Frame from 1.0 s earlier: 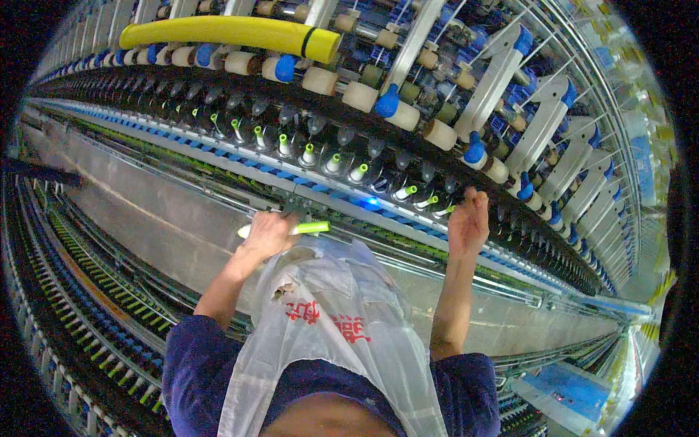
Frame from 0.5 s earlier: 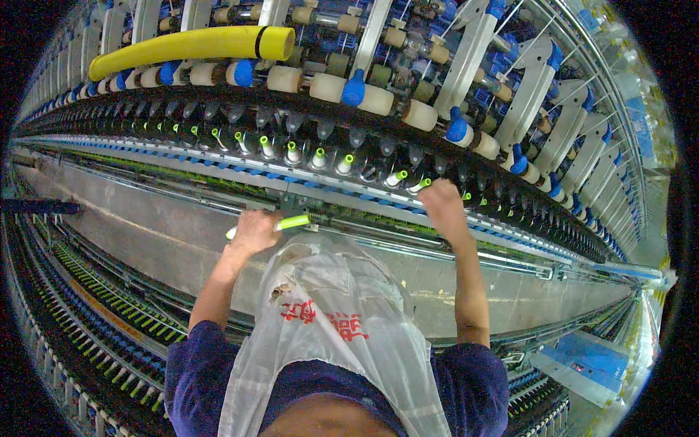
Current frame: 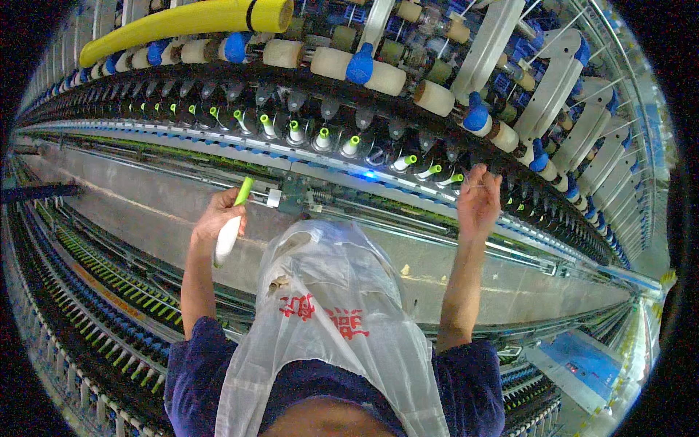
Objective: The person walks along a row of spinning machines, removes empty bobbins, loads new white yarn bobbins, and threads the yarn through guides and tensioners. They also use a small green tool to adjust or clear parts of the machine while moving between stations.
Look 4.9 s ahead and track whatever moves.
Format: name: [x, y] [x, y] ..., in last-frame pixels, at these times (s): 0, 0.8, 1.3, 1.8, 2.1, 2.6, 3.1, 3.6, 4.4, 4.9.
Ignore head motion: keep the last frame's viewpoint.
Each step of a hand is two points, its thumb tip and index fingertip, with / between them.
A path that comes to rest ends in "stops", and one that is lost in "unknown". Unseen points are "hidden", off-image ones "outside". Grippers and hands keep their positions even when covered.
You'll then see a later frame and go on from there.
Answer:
green bobbin with white yarn: [232, 223] [235, 201] [280, 169] [389, 156] [377, 155] [377, 155] [377, 155] [377, 155] [377, 155] hidden
left hand: [243, 203]/[246, 203] [231, 169]/[238, 169] [274, 177]/[272, 164] [393, 161]/[390, 147] [362, 202]/[362, 198] [348, 191]/[349, 196] [352, 203]/[348, 211] [423, 184]/[431, 171] [390, 229]/[387, 227] [365, 253]/[359, 250]
right hand: [485, 177]/[469, 174] [365, 171]/[370, 161] [384, 166]/[385, 159] [422, 138]/[405, 147] [462, 125]/[428, 127] [480, 124]/[456, 129] [474, 137]/[458, 138] [442, 122]/[440, 85] [417, 246]/[423, 234] [407, 285]/[416, 271]

